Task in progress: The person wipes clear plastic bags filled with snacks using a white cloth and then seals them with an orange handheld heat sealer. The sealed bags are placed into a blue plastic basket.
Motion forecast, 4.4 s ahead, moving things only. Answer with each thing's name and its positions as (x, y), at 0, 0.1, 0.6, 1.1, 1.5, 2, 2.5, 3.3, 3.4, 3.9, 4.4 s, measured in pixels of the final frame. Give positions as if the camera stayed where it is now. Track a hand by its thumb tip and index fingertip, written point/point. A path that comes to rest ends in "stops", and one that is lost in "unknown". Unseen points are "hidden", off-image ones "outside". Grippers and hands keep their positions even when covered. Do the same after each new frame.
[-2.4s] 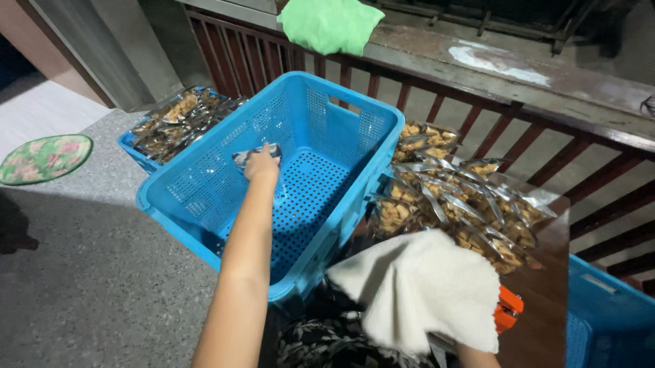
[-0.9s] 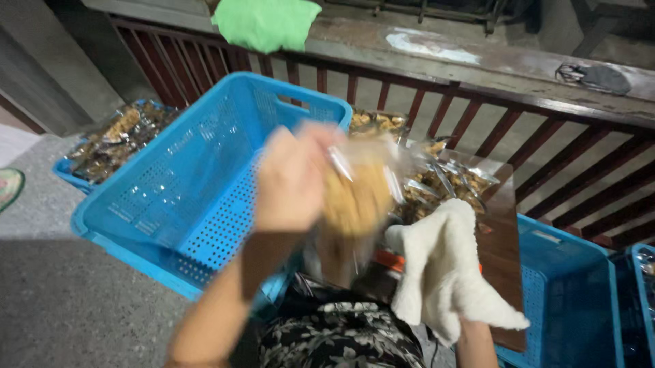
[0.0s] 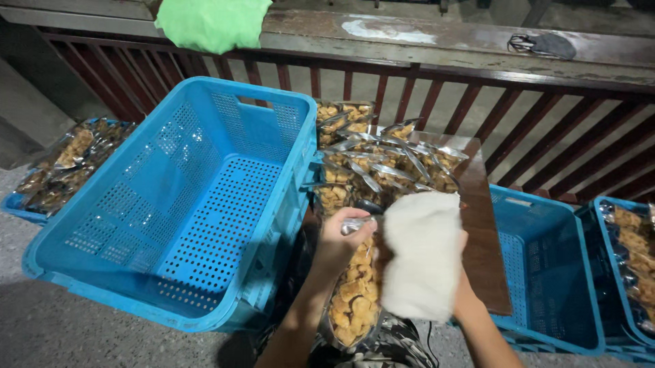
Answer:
clear snack bag: (355, 286) (355, 290) (363, 313) (354, 305) (360, 264) (352, 275) (366, 271) (390, 214) (385, 199) (350, 182) (345, 195)
white cloth: (421, 256) (402, 261) (396, 256) (411, 258) (453, 229) (398, 240) (413, 244) (427, 249) (411, 241) (384, 231) (396, 245)
left hand: (374, 223)/(370, 217) (379, 230)/(378, 223) (377, 235)/(382, 235) (379, 223)/(384, 221) (361, 212)/(362, 214) (374, 190)/(378, 190) (393, 190)/(392, 191) (392, 208)/(377, 179) (380, 210)/(382, 179) (336, 203)/(351, 195) (313, 193)/(317, 169)
right hand: (401, 270)/(399, 245) (400, 261)/(399, 237) (403, 263)/(391, 235) (404, 263)/(404, 227) (430, 234)/(431, 210) (396, 220)/(389, 198) (408, 218)/(407, 199) (390, 264)/(395, 233) (377, 268)/(380, 234) (367, 258)/(401, 218) (374, 279)/(374, 250)

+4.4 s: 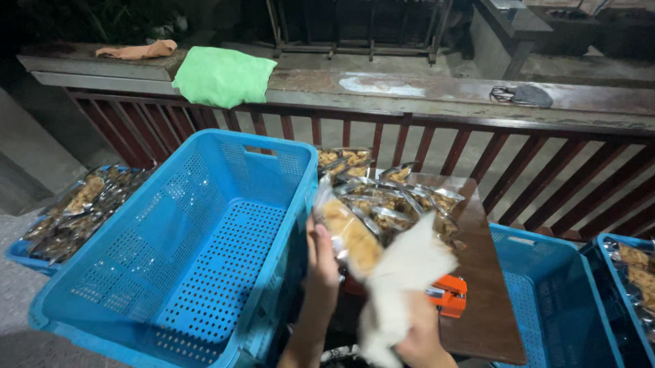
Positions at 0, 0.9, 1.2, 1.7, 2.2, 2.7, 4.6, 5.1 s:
clear snack bag: (348, 233) (326, 244) (336, 260) (342, 244) (350, 232) stops
white cloth: (399, 281) (386, 279) (430, 262) (426, 275) (407, 272) (314, 277) (322, 285) (322, 285)
blue plastic basket: (192, 254) (192, 254) (192, 254) (192, 254) (192, 254) (192, 254) (650, 227) outside
left hand: (317, 232)/(320, 209) (332, 237)/(316, 218) (331, 251)/(331, 239) (325, 233)/(331, 227) (339, 223)/(339, 211) (182, 273)/(174, 262) (486, 266)/(447, 208) outside/(544, 315)
right hand: (380, 317)/(378, 287) (398, 295)/(399, 274) (442, 267)/(441, 245) (437, 287)/(435, 264) (415, 286)/(410, 264) (317, 265)/(317, 241) outside outside

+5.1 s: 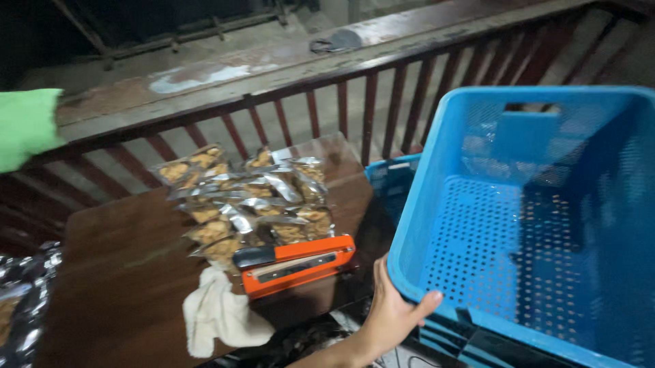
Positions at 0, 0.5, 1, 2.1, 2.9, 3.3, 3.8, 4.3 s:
blue plastic basket: (532, 230) (526, 276) (524, 259) (503, 227) (455, 186) (458, 181) (451, 181) (444, 183)
left hand: (438, 300)/(396, 250) (440, 342)/(429, 329) (486, 312)/(459, 296) (481, 355)/(467, 320) (443, 274)/(440, 269) (449, 263)/(443, 249) (345, 268)/(344, 265) (236, 278)/(234, 293)
right hand: (615, 229)/(609, 216) (607, 257)/(598, 246) (589, 234)/(585, 213) (613, 296)/(640, 285) (551, 227)/(567, 206) (551, 220)/(566, 201) (542, 212)/(561, 201) (393, 257)/(398, 256)

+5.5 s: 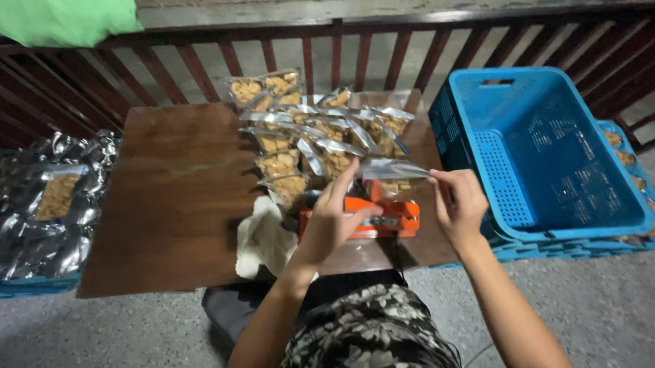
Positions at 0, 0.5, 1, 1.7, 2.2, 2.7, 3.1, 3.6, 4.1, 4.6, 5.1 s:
clear snack bag: (392, 179) (393, 251) (371, 267) (385, 269) (397, 269) stops
orange heat sealer: (363, 219) (363, 219) (370, 221) (374, 222) (398, 221) stops
left hand: (373, 209)/(352, 166) (377, 201)/(373, 197) (342, 199)/(334, 198) (345, 201)/(338, 198) (370, 198)/(362, 199) (348, 197)/(348, 198) stops
right hand: (437, 177)/(440, 173) (397, 263)/(409, 228) (373, 261)/(374, 251) (388, 262)/(387, 256) (401, 261)/(401, 258) (401, 258)/(401, 255) stops

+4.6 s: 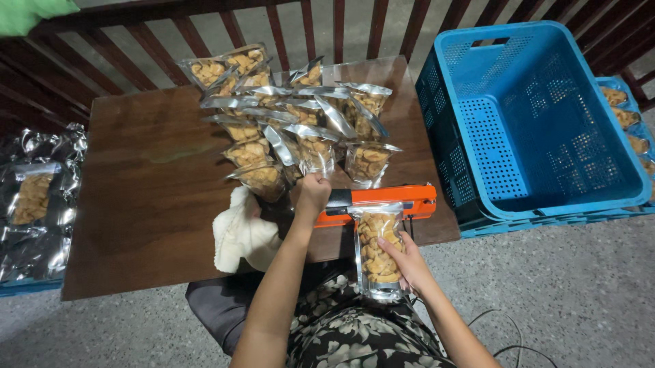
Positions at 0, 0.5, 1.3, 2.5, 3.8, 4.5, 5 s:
clear snack bag: (380, 250) (382, 252) (383, 253) outside outside outside outside
orange heat sealer: (374, 202) (373, 204) (376, 205) (428, 199) stops
left hand: (321, 178)/(324, 181) (321, 179)/(325, 180) (322, 179)/(325, 180) (347, 105)/(331, 81) (598, 163)/(597, 134) (596, 185)/(584, 164) (522, 102)/(518, 68)
right hand: (381, 240)/(382, 235) (382, 242)/(382, 235) (384, 241)/(384, 235) (361, 129)/(376, 113) (609, 162)/(616, 160) (599, 177)/(600, 176) (617, 207)/(645, 205)

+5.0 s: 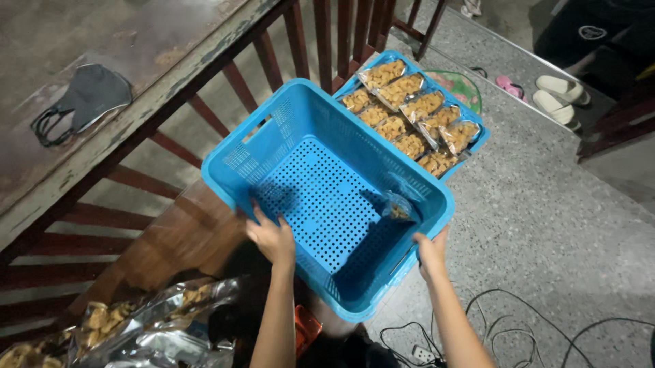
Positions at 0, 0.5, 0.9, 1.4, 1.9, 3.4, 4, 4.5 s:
blue plastic basket: (327, 199) (338, 207) (362, 218) (355, 231) (358, 247) (388, 182) stops
left hand: (281, 216)/(253, 200) (293, 240)/(277, 215) (333, 255)/(334, 238) (335, 295)/(341, 270) (341, 308)/(352, 300) (369, 247)/(366, 235) (430, 177)/(421, 155) (532, 139)/(506, 120)
right hand: (414, 234)/(435, 214) (431, 242)/(445, 224) (463, 236)/(496, 216) (445, 193)/(423, 169) (434, 192)/(431, 177) (469, 210)/(471, 192) (580, 199)/(581, 172) outside

